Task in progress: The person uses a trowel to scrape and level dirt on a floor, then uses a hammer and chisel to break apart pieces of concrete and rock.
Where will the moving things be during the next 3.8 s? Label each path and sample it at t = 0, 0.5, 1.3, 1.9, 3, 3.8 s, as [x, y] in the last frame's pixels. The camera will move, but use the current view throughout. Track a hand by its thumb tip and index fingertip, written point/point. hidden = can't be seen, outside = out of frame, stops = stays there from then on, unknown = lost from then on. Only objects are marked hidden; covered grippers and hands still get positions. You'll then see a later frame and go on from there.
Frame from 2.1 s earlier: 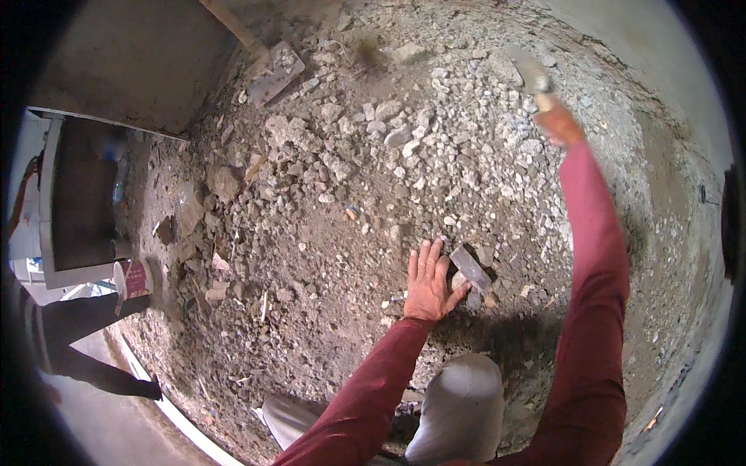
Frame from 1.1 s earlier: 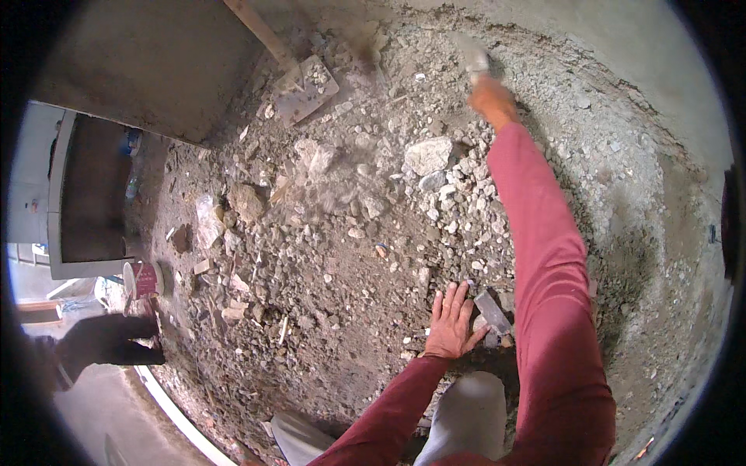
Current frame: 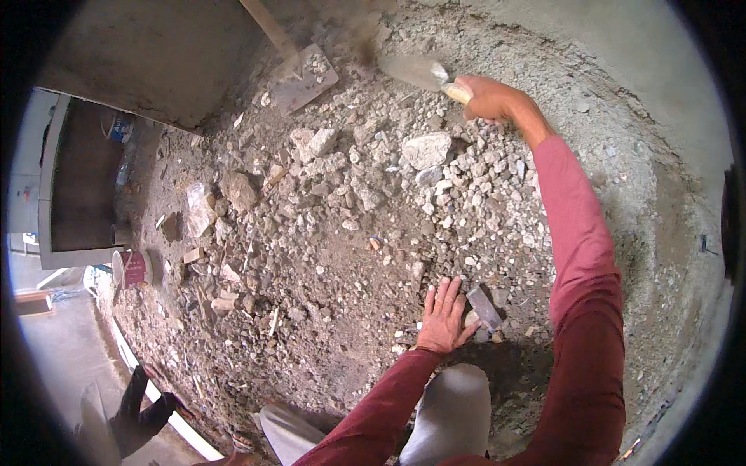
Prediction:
metal trowel with wooden handle: [427, 75] [471, 57] [330, 131] [404, 117] [309, 180] [491, 205]
right hand: [466, 116]/[458, 93] [483, 107]/[485, 83] [363, 191]/[359, 165] [407, 173]/[413, 146] [326, 224]/[325, 202] [473, 254]/[485, 228]

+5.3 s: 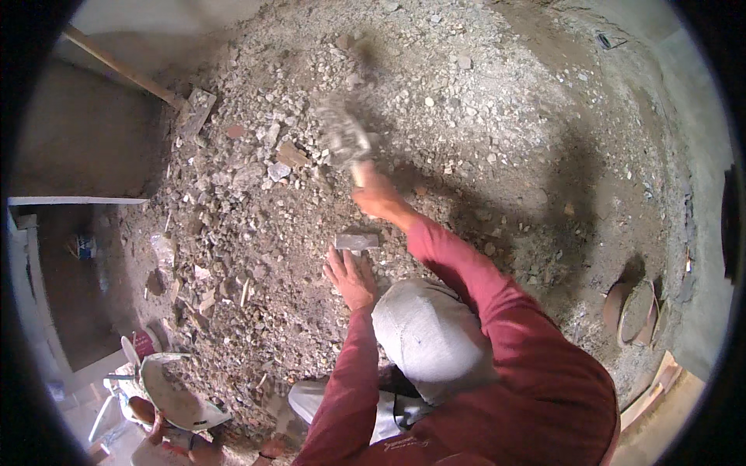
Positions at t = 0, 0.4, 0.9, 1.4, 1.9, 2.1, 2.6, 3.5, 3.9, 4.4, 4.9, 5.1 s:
metal trowel with wooden handle: [356, 146] [453, 65] [379, 46] [252, 64] [260, 42] [241, 56] [234, 73] [259, 100] [221, 134] [174, 161] [214, 147] [165, 157]
small sledgehammer with wooden handle: [357, 243] [329, 225] [311, 192] [316, 193] [317, 195] [320, 195] [316, 193] [317, 190] [312, 193] [318, 186] stops
white rectangular tile piece: hidden hidden hidden hidden hidden hidden hidden [213, 182] [213, 182] [213, 182] [201, 204] [164, 188]
left hand: [363, 261]/[345, 252] [333, 242]/[319, 231] [317, 201]/[297, 198] [323, 204]/[301, 196] [324, 206]/[304, 198] [325, 206]/[306, 199] [322, 203]/[305, 198] [323, 200]/[303, 193] [324, 200]/[307, 191] [323, 197]/[306, 189] stops
right hand: [355, 192]/[359, 171] [441, 102]/[446, 90] [399, 83]/[406, 69] [269, 91]/[276, 73] [278, 62]/[278, 50] [254, 81]/[258, 68] [259, 81]/[256, 72] [269, 135]/[278, 123] [229, 174]/[235, 163] [202, 174]/[203, 160] [231, 144]/[233, 129] [180, 161]/[185, 146]

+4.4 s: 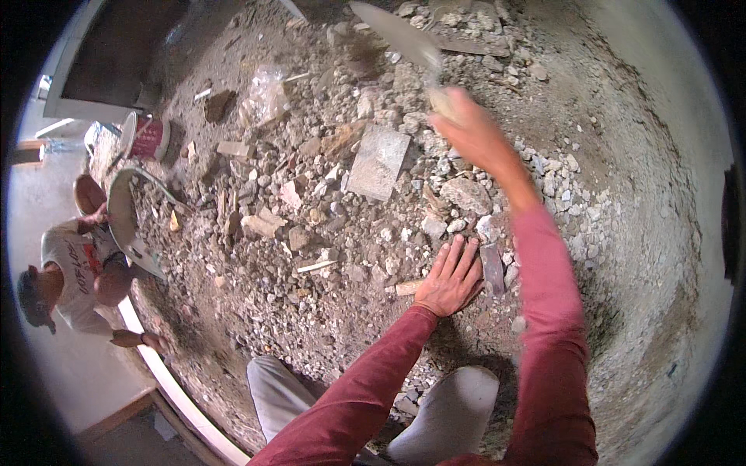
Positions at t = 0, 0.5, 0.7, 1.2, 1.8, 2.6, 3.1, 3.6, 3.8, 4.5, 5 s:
metal trowel with wooden handle: [414, 49] [458, 92] [391, 16] [529, 120] [242, 140] [515, 181] [575, 215] [351, 186] [279, 190] [386, 125] [393, 122]
small sledgehammer with wooden handle: [490, 270] [494, 270] [493, 271] [494, 271] [495, 267] [491, 268] [391, 339] [381, 340] [380, 340] [391, 345] [389, 344]
white rectangular tile piece: [378, 162] [365, 112] [344, 40] [343, 53] stops
left hand: [481, 282]/[479, 255] [480, 284]/[481, 262] [479, 282]/[481, 259] [479, 286]/[481, 264] [483, 280]/[484, 252] [482, 277]/[481, 251] [376, 345]/[378, 330] [371, 348]/[374, 334] [367, 346]/[370, 331] [373, 353]/[380, 336] [371, 351]/[377, 335]
right hand: [430, 117]/[443, 98] [482, 122]/[499, 111] [404, 45]/[426, 37] [520, 177]/[525, 174] [259, 186]/[265, 174] [479, 224]/[503, 206] [538, 246]/[551, 237] [331, 236]/[351, 209] [329, 244]/[335, 215] [357, 175]/[377, 151] [366, 172]/[379, 164]

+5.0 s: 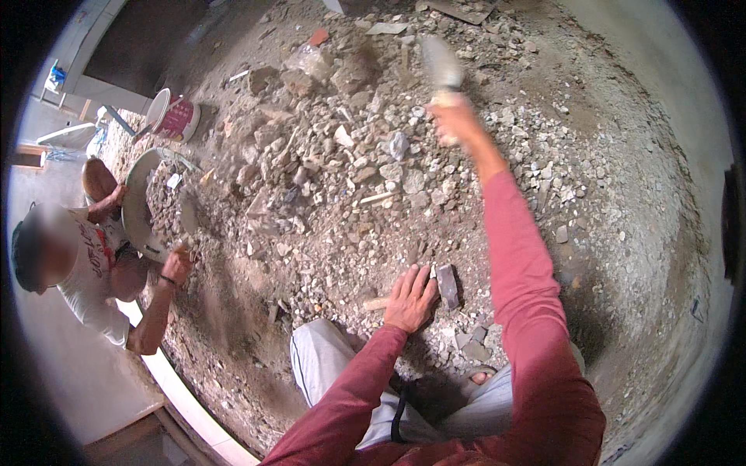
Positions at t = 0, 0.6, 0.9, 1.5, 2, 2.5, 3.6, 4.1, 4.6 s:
metal trowel with wooden handle: [443, 70] [312, 157] [371, 77] [408, 134] [557, 184] [524, 150] [299, 188] [324, 79] [226, 54]
small sledgehammer with wooden handle: [445, 288] [379, 302] [450, 287] [438, 281] [453, 279] [431, 290] [426, 309] hidden hidden
left hand: [427, 301]/[433, 279] [426, 303]/[428, 281] [445, 296]/[447, 273] [423, 291]/[423, 274] [435, 291]/[440, 272] [399, 315]/[401, 296] [428, 332]/[421, 313] [434, 382]/[431, 370] [425, 348]/[426, 336]
right hand: [424, 108]/[431, 105] [318, 192]/[323, 174] [376, 137]/[378, 112] [419, 187]/[425, 168] [521, 208]/[536, 202] [491, 186]/[497, 173] [300, 214]/[304, 210] [346, 144]/[366, 129] [239, 89]/[251, 92]

